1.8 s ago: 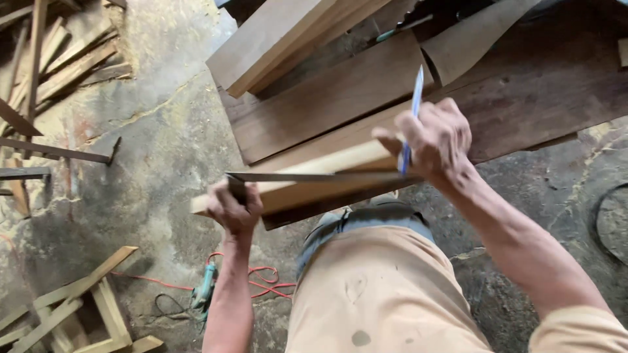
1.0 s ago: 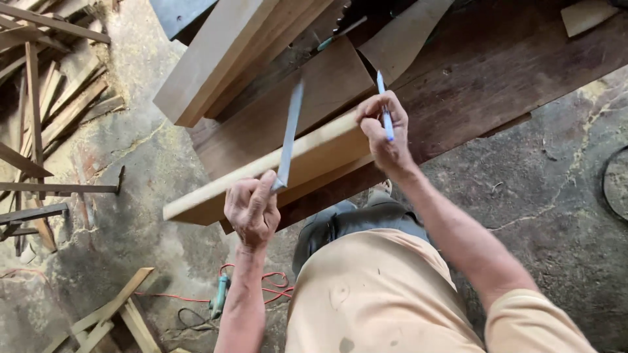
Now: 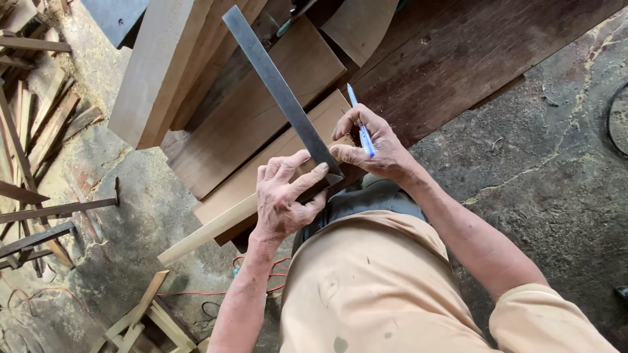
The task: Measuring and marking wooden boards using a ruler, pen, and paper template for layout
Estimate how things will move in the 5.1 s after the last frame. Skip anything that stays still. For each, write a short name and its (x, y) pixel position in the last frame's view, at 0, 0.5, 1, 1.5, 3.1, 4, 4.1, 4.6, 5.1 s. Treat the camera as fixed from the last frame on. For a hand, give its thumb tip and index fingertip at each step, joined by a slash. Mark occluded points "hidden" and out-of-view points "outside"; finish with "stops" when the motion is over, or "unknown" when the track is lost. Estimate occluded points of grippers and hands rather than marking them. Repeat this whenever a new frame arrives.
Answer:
metal try square ruler: (286, 101) (287, 99) (287, 100) (287, 100) (168, 215) (150, 209) (148, 211) (163, 224) (150, 227)
blue pen: (360, 121) (360, 121) (358, 124) (358, 124) (328, 194) (199, 226) (197, 228) (193, 307) (169, 311)
light wooden board: (250, 208) (249, 208) (248, 209) (247, 211) (246, 212) (229, 231) (223, 235) (206, 252) (193, 259)
left hand: (322, 187)/(327, 170) (322, 186)/(329, 169) (323, 187)/(328, 169) (323, 187)/(329, 167) (174, 288)/(169, 288) (213, 264)/(204, 265) (212, 262)/(204, 267) (203, 318)/(198, 308) (178, 326)/(173, 308)
right hand: (329, 149)/(339, 131) (333, 149)/(341, 131) (329, 147)/(333, 130) (328, 147)/(331, 129) (320, 208)/(297, 199) (228, 252)/(200, 253) (226, 252)/(196, 254) (215, 262)/(190, 258) (207, 271)/(181, 273)

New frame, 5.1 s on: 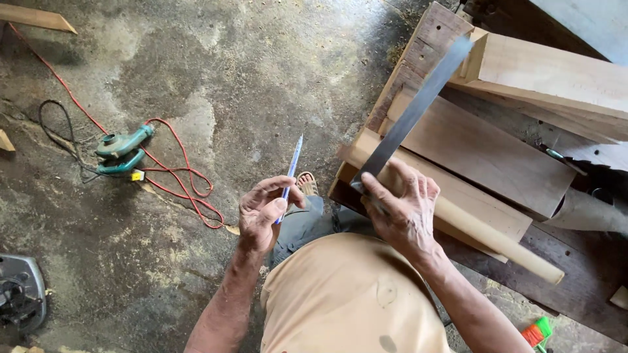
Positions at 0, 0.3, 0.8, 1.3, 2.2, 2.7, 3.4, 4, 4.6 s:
metal try square ruler: (407, 122) (407, 117) (409, 110) (408, 109) (407, 108) (405, 109) (384, 114) (223, 92) (381, 69)
blue pen: (289, 178) (291, 181) (305, 189) (319, 188) (348, 189) (333, 200) (339, 170) (215, 155) (343, 139)
light wooden board: (451, 216) (448, 213) (447, 213) (448, 211) (451, 212) (450, 210) (454, 213) (603, 180) (461, 193)
left hand: (284, 203)/(292, 180) (298, 226)/(296, 177) (310, 198)/(316, 177) (330, 190)/(332, 178) (361, 184)/(362, 176) (351, 191)/(353, 184) (349, 180)/(351, 178) (241, 160)/(246, 167) (363, 152)/(355, 152)
right hand: (365, 200)/(364, 180) (371, 195)/(370, 176) (372, 196)/(369, 175) (370, 196)/(368, 175) (369, 194)/(367, 175) (369, 193)/(367, 174) (354, 209)/(357, 184) outside (463, 234)/(451, 233)

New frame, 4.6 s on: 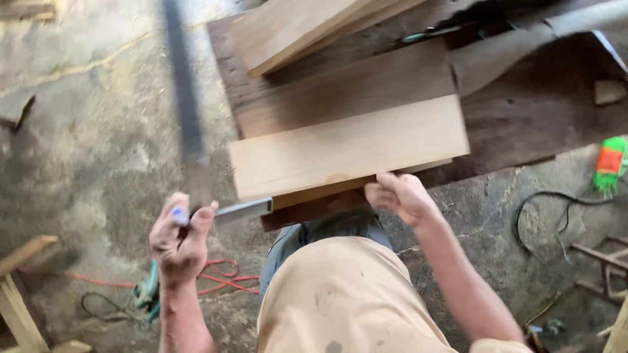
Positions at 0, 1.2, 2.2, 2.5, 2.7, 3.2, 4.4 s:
metal try square ruler: (189, 123) (311, 74) stops
blue pen: (180, 215) (327, 156) (227, 192) (222, 186) (214, 183) (212, 182) (209, 181)
light wooden board: (348, 147) (356, 166) stops
curved paper template with green writing: (510, 51) (418, 120) (339, 147) stops
left hand: (208, 208)/(205, 211) (368, 155)/(357, 144) (246, 187)/(236, 189) (246, 185)/(233, 195) (236, 182)/(226, 192) (233, 185)/(221, 193) (230, 186)/(217, 191)
right hand: (387, 173)/(382, 177) (424, 130)/(430, 131) (439, 121)/(453, 118) (432, 131)/(449, 130) (433, 133)/(448, 135) (435, 136)/(453, 139) (437, 139)/(454, 142)

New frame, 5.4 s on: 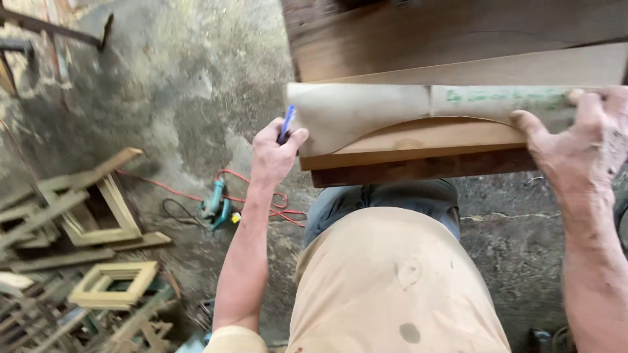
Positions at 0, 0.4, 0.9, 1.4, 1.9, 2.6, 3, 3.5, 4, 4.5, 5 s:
blue pen: (286, 124) (288, 118) (293, 120) (292, 121) (294, 116) (344, 116) (350, 117) (365, 118) (367, 117) (372, 121) (368, 126)
left hand: (302, 131)/(288, 144) (304, 127)/(291, 138) (306, 130)/(293, 140) (306, 132)/(292, 141) (309, 134)/(287, 133) (334, 123)/(345, 108) (334, 121)/(356, 106) (344, 119)/(385, 94) (361, 128)/(380, 100) (379, 129)/(386, 99) (372, 121)/(387, 103)
right hand: (513, 112)/(566, 103) (521, 113)/(566, 92) (523, 113)/(564, 92) (525, 115)/(563, 93) (521, 114)/(561, 91) (448, 108)/(502, 101) (438, 110)/(484, 96) (445, 106)/(502, 93) (464, 111)/(475, 81) (462, 119)/(487, 88) (463, 122)/(485, 88)

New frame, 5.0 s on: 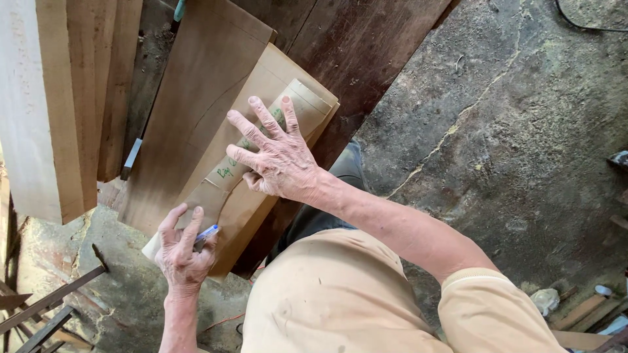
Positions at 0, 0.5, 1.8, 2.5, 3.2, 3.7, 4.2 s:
left hand: (210, 224)/(200, 210) (217, 225)/(202, 210) stops

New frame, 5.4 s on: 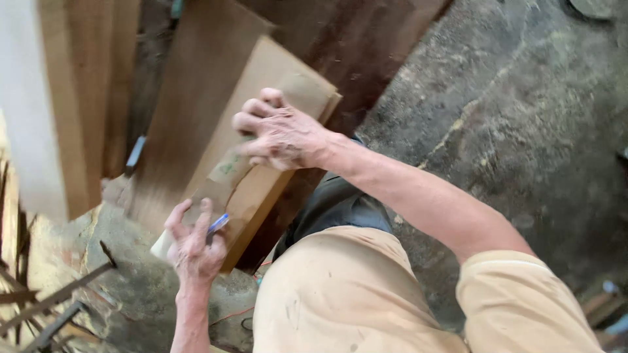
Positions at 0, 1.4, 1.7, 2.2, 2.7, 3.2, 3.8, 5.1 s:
blue pen: (218, 224) (175, 250) (170, 258) (169, 262) (168, 263) (168, 263) (188, 245) (224, 264)
curved paper template with green writing: (226, 171) (207, 197) (209, 195) (208, 196) (206, 198) (205, 199) (211, 189) (200, 221)
left hand: (211, 229)/(208, 201) (207, 247)/(168, 255) (196, 252)/(171, 255) (192, 251)/(171, 256) (191, 251)/(171, 257) (191, 251)/(171, 256) (197, 251)/(174, 247) (220, 255)/(212, 256)
right hand: (252, 162)/(248, 152) (221, 203)/(210, 194) (219, 204)/(218, 189) (218, 205)/(215, 191) (217, 205)/(215, 191) (213, 208)/(212, 190) (225, 202)/(219, 193) (222, 199)/(223, 222)

